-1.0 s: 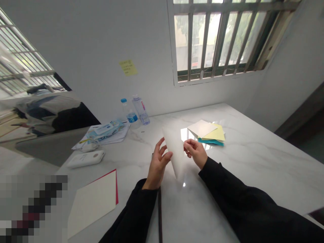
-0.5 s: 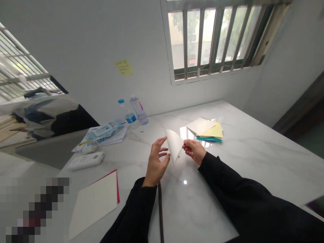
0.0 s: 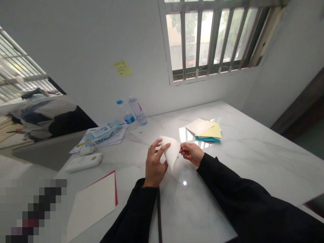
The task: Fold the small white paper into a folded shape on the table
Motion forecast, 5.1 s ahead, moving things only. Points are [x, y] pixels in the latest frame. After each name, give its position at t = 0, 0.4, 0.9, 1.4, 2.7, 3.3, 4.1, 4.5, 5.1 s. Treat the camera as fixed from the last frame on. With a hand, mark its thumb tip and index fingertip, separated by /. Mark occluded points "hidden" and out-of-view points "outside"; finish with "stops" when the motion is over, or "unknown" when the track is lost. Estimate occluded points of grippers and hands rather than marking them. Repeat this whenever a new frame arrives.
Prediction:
small white paper sheet: [171, 151] [170, 151] [172, 155] [171, 154] [174, 149] [169, 155] [169, 157] [170, 157] [178, 151]
small white paper sheet: [93, 204] [93, 204] [93, 204] [93, 204] [93, 204] [93, 204] [94, 203] [97, 193] [103, 170]
left hand: [168, 156]/[171, 145] [163, 150]/[158, 139] [167, 149]/[163, 143] stops

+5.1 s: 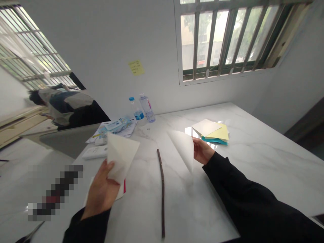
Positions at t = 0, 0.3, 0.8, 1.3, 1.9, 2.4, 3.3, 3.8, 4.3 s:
small white paper sheet: [184, 148] [207, 137] [186, 138] [192, 141] [183, 138] [179, 152] [176, 166] stops
small white paper sheet: [121, 156] [167, 136] [173, 142] [172, 143] [168, 142] [154, 137] [177, 147] [182, 147] [174, 146]
left hand: [118, 164]/[118, 152] [169, 142]/[162, 131] [172, 144]/[171, 138] [168, 143]/[166, 137] [168, 147]/[163, 137] [151, 143]/[145, 135] [172, 148]/[170, 140] [177, 149]/[169, 141] [172, 146]/[169, 143]
right hand: [191, 139]/[190, 144] [193, 139]/[191, 140] [194, 136]/[191, 139] [195, 137]/[192, 141] [191, 137]/[191, 138] [183, 145]/[184, 148] [186, 141]/[187, 135] [189, 139]/[191, 136] [179, 154]/[179, 138]

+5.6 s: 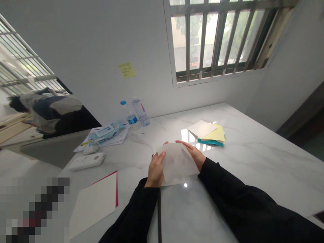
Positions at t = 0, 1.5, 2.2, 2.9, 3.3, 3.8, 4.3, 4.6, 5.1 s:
small white paper sheet: [172, 177] [172, 177] [172, 177] [172, 177] [172, 177] [164, 170] [162, 175] [163, 175] [160, 178]
small white paper sheet: [177, 163] [178, 159] [177, 158] hidden hidden [153, 204] [154, 201] [151, 200] [148, 199]
left hand: [166, 151]/[166, 144] [174, 153]/[178, 153] [170, 152]/[176, 151] unknown

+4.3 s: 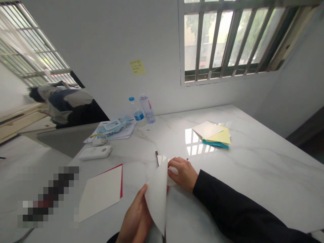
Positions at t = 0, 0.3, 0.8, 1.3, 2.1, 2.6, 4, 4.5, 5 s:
small white paper sheet: [169, 171] [170, 172] [168, 175] [167, 173] [196, 146] [187, 148] [188, 151] [188, 151] [188, 137]
small white paper sheet: [157, 196] [154, 194] [151, 193] [151, 193] [172, 151] [172, 152] [172, 154] [172, 155] [170, 158]
left hand: [152, 186]/[158, 180] [149, 186]/[161, 181] [146, 187]/[158, 180] [146, 186]/[156, 178] [167, 146]/[174, 143] [165, 147]/[173, 143] [165, 147]/[173, 145] [166, 147]/[173, 145] [163, 152]/[165, 151]
right hand: [169, 170]/[167, 170] [166, 177]/[165, 177] [167, 188]/[166, 187] [166, 185]/[166, 183] [188, 141]/[190, 142] [188, 142]/[190, 143] [187, 143]/[188, 145] [186, 143]/[188, 145] [193, 138]/[194, 140]

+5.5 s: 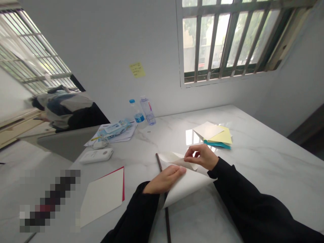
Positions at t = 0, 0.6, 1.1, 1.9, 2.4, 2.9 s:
small white paper sheet: [186, 163] [188, 163] [191, 167] [195, 172] stops
small white paper sheet: [185, 183] [177, 177] [180, 175] [183, 181] stops
left hand: [187, 169]/[186, 180] [178, 164]/[179, 160] [181, 165]/[178, 167] [186, 171]/[179, 162] [185, 167]/[180, 166] [185, 169]/[181, 167]
right hand: [184, 159]/[186, 160] [184, 157]/[187, 158] [183, 161]/[185, 160] [182, 164]/[183, 165] stops

